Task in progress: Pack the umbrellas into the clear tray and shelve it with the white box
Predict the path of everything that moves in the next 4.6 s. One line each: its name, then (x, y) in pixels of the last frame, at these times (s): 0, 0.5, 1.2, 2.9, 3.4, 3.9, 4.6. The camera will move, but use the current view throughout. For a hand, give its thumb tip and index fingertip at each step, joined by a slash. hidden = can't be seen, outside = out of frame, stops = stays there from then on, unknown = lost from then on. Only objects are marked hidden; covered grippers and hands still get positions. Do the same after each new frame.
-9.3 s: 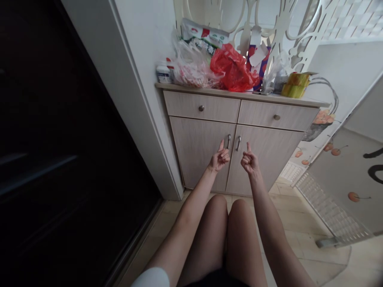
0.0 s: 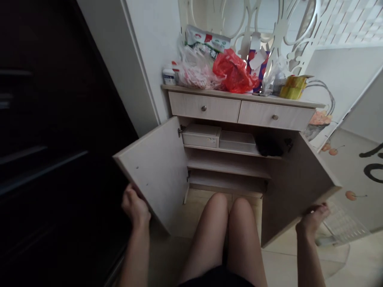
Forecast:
left cabinet door: (157, 174) (193, 164) (204, 155) stops
right cabinet door: (294, 190) (269, 168) (262, 161) (263, 160) (263, 160) (263, 160) (266, 165)
left hand: (131, 188)/(137, 179) (196, 171)/(195, 168) (228, 149)/(228, 149) (217, 158)/(216, 171) (225, 133)/(230, 148) (228, 136)/(228, 145) (220, 154)/(220, 156)
right hand: (319, 205)/(316, 198) (262, 174)/(260, 173) (239, 147)/(237, 149) (244, 158)/(245, 170) unknown

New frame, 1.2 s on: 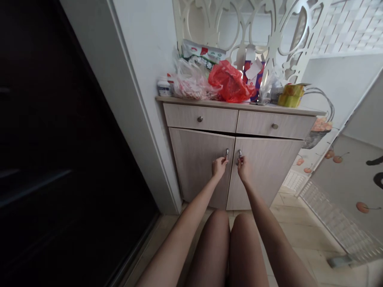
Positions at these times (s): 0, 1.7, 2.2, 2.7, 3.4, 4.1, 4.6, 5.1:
left cabinet door: (202, 167) (201, 167) (201, 167) (201, 167) (201, 169) (170, 186) (148, 191) (141, 183)
right cabinet door: (264, 172) (266, 172) (266, 172) (266, 172) (269, 177) (280, 197) (318, 204) (322, 198)
left hand: (227, 161)/(227, 161) (215, 172)/(215, 187) (224, 144)/(229, 160) (227, 146)/(228, 156) (219, 168)/(219, 170) (155, 197)/(156, 196) (120, 193)/(118, 198) (141, 189)/(133, 184)
right hand: (239, 158)/(237, 160) (245, 172)/(247, 185) unknown

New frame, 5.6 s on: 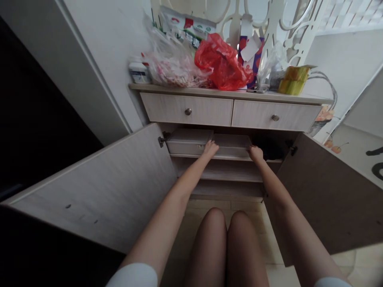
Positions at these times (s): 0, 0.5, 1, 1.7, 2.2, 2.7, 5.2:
clear plastic tray: (232, 146) (236, 169) (232, 211) stops
black folded umbrella: (260, 146) (260, 146) (260, 146) (261, 146) (259, 152) (232, 200) (232, 194)
left hand: (215, 148)/(217, 151) (212, 179)/(214, 180) (205, 229)/(208, 222) (202, 216)/(205, 207) stops
right hand: (248, 150)/(248, 150) (259, 179)/(258, 181) (259, 229)/(255, 229) (259, 155)/(263, 153) (265, 159)/(268, 156) (253, 205)/(247, 198) (254, 169)/(256, 166)

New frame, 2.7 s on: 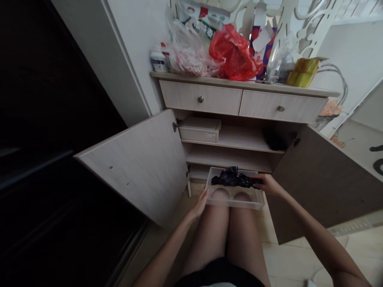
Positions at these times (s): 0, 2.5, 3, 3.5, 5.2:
dark patterned folded umbrella: (281, 142) (281, 142) (275, 138) (265, 145) (236, 195)
left hand: (209, 188)/(210, 183) (209, 187)/(211, 184) (208, 187)/(210, 184) (208, 187)/(210, 184) (216, 135)/(218, 131)
right hand: (253, 185)/(248, 179) (256, 156)/(258, 154) (273, 150)/(276, 146) (274, 152)/(276, 151) (260, 186)/(257, 180)

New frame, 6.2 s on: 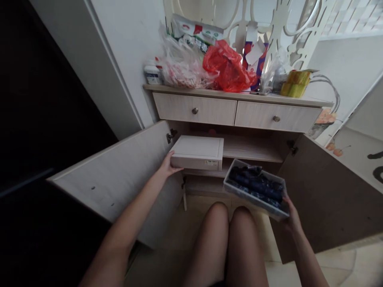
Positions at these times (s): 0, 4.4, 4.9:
white box: (197, 152) (231, 138) (232, 138)
right hand: (280, 196)/(277, 190) (247, 143)/(249, 144) unknown

